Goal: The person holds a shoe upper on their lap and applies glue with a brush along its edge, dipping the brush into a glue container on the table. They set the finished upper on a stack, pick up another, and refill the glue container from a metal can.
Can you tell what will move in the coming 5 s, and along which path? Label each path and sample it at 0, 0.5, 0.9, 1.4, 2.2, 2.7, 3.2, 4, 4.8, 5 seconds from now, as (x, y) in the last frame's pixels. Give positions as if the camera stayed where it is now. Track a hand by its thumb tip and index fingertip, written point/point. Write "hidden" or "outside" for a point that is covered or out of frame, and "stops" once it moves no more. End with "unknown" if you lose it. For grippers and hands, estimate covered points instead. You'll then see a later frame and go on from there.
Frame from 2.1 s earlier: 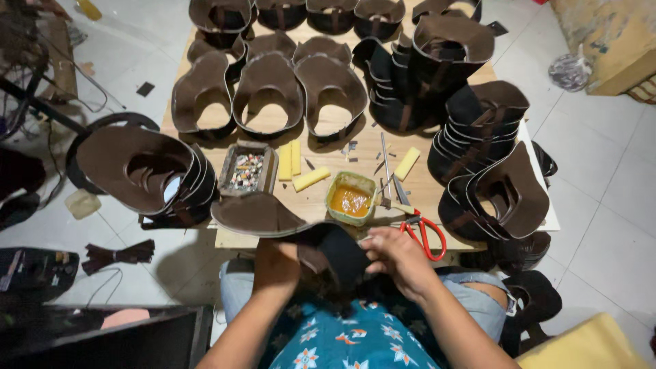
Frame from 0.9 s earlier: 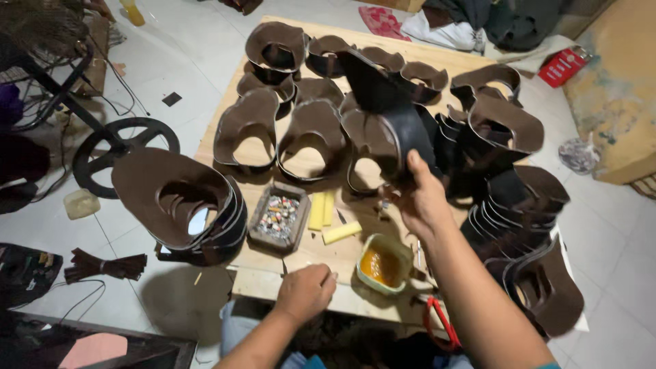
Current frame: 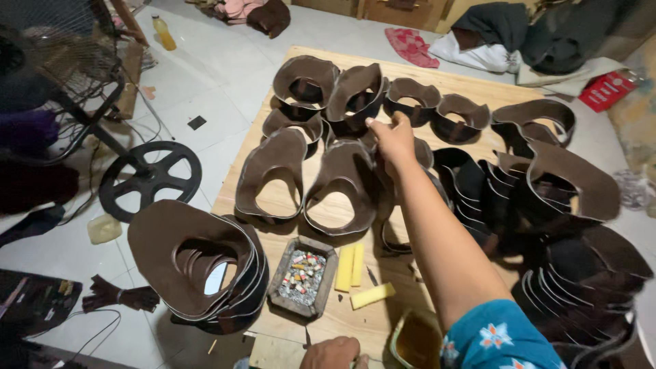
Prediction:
black shoe upper with brown lining: (357, 94) (367, 115) (367, 115) (367, 115) hidden hidden hidden hidden hidden hidden
black shoe upper with brown lining: outside outside outside outside (591, 351) outside stops
left hand: (373, 354)/(357, 351) (354, 346)/(341, 350) (354, 345)/(339, 349) (340, 361)/(340, 350) outside outside outside outside outside outside
right hand: (365, 112)/(389, 107) (488, 276)/(477, 283) outside outside outside outside outside outside outside outside

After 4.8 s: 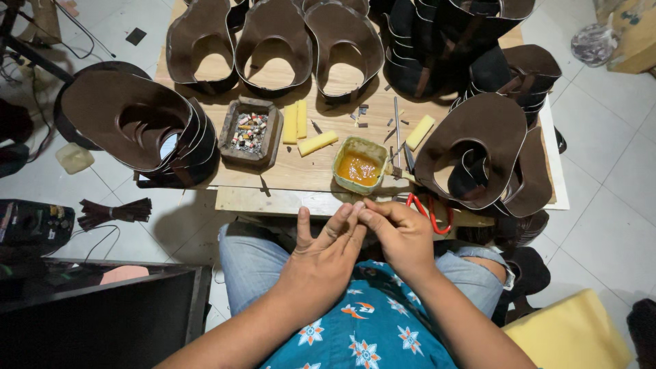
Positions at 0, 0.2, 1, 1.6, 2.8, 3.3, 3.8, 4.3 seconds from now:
black shoe upper with brown lining: (476, 148) (476, 148) (476, 148) (476, 148) (275, 243) (253, 202) (279, 216) (251, 201)
glue brush with red-tipped handle: (402, 174) (402, 174) (402, 174) (402, 174) (407, 190) (403, 190) stops
left hand: (347, 253)/(357, 217) (345, 262)/(358, 228) (348, 274)/(371, 245) (325, 246)/(324, 240) (314, 217)/(320, 217) (318, 186)/(322, 218) (346, 216)/(345, 245) (323, 186)/(324, 204)
right hand: (366, 214)/(363, 206) (366, 225)/(361, 214) (373, 240)/(363, 242) (483, 194)/(514, 200) (405, 185)/(393, 196) (407, 196)/(415, 187) (406, 178)/(406, 175) (398, 171)/(399, 171)

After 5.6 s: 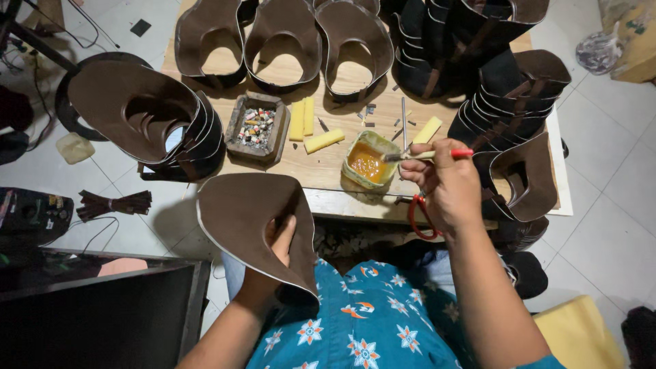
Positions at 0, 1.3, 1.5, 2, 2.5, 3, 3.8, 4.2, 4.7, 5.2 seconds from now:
black shoe upper with brown lining: (260, 234) (286, 231) (283, 228) (297, 228) (303, 234) (342, 264) (301, 280) (282, 303) (281, 263) (307, 263)
glue brush with red-tipped handle: (425, 155) (395, 153) (406, 170) (399, 213) (377, 222) (388, 215) (421, 171) (390, 161) (419, 170) (375, 221)
left hand: (293, 221)/(289, 209) (294, 220)/(303, 221) (299, 216)/(302, 209) (322, 212)/(327, 209) (314, 221)/(319, 207) (325, 224)/(332, 216) (322, 234)/(320, 213) (317, 284)/(321, 242) (325, 272)/(314, 223) (321, 233)/(325, 219)
right hand: (441, 150)/(436, 147) (390, 163)/(390, 149) (405, 179)/(406, 166) (378, 221)/(379, 207) (360, 232)/(363, 222) (366, 223)/(370, 213) (401, 176)/(402, 170) (379, 164)/(389, 160) (406, 170)/(403, 169) (357, 230)/(359, 221)

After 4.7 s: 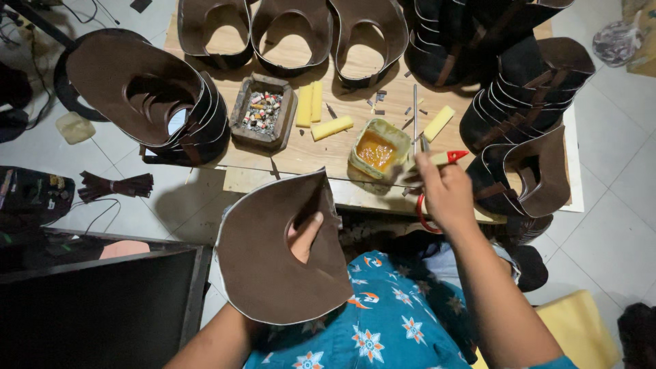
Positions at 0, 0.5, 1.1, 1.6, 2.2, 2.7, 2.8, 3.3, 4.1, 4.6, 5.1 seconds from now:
black shoe upper with brown lining: (285, 251) (312, 253) (288, 226) (307, 260) (310, 261) (327, 272) (322, 272) (313, 262) (337, 256) (341, 231) (301, 258)
glue brush with red-tipped handle: (430, 161) (384, 213) (385, 213) (386, 210) (383, 218) (397, 219) (393, 218) (385, 234) (378, 229) (403, 150) (397, 145)
left hand: (329, 261)/(320, 212) (327, 223)/(331, 209) (336, 241)/(332, 212) (338, 238)/(334, 205) (333, 218)/(332, 190) (329, 210)/(327, 193) (327, 210)/(324, 190) (328, 202)/(325, 188) (336, 214)/(340, 195) (313, 214)/(309, 187) (303, 206)/(294, 204)
right hand: (416, 160)/(412, 159) (365, 222)/(367, 212) (366, 224)/(369, 219) (368, 220)/(370, 211) (364, 227)/(367, 220) (374, 225)/(375, 217) (373, 227)/(374, 216) (367, 240)/(371, 229) (360, 234)/(364, 221) (390, 154)/(396, 145) (385, 150)/(398, 131)

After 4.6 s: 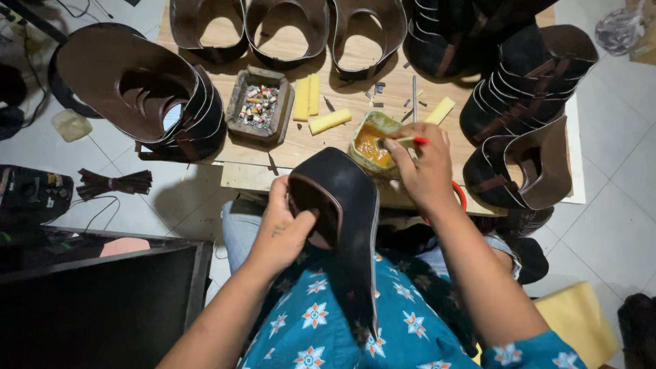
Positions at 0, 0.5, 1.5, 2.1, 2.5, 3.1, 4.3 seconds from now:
black shoe upper with brown lining: (340, 225) (300, 254) (315, 246) (320, 245) (324, 245) (319, 245) (315, 225)
glue brush with red-tipped handle: (402, 142) (397, 138) (389, 204) (408, 196) (394, 194) (394, 195) (415, 188)
left hand: (312, 209)/(307, 182) (302, 201)/(292, 200) (315, 193)/(318, 183) (320, 203)/(321, 187) (311, 195)/(322, 182) (318, 196)/(319, 175) (334, 201)/(329, 197)
right hand: (389, 147)/(395, 138) (384, 144)/(398, 124) (369, 212)/(368, 203) (382, 201)/(383, 189) (372, 198)/(371, 184) (374, 202)/(373, 192) (392, 194)/(389, 179)

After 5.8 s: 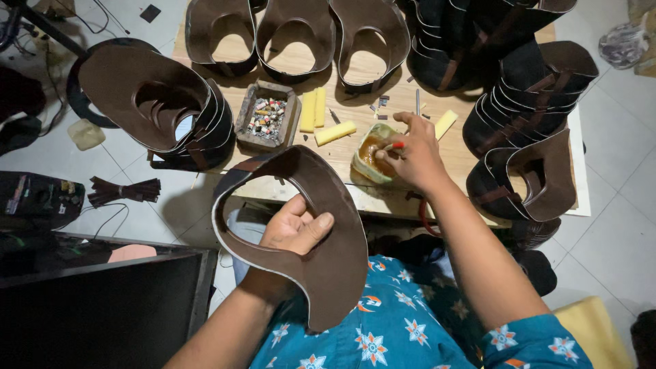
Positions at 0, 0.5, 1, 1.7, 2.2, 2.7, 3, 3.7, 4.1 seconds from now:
black shoe upper with brown lining: (305, 228) (313, 221) (318, 222) (309, 237) (304, 235) (333, 276) (329, 265) (312, 264) (310, 271)
glue brush with red-tipped handle: (390, 149) (429, 176) (420, 202) (424, 205) (418, 218) (408, 153) (398, 153) (426, 192) (419, 199)
left hand: (326, 219)/(333, 199) (327, 205)/(335, 196) (336, 208)/(341, 196) (342, 216)/(352, 225) (334, 211)/(347, 218) (317, 216)/(310, 195) (310, 214)/(318, 204) (329, 225)/(320, 244) (334, 231)/(337, 246)
right hand: (378, 157)/(380, 143) (415, 175)/(411, 172) (398, 205)/(397, 195) (403, 208)/(399, 197) (395, 220)/(393, 214) (395, 154)/(398, 151) (386, 157)/(405, 132) (405, 199)/(401, 191) (398, 204)/(394, 198)

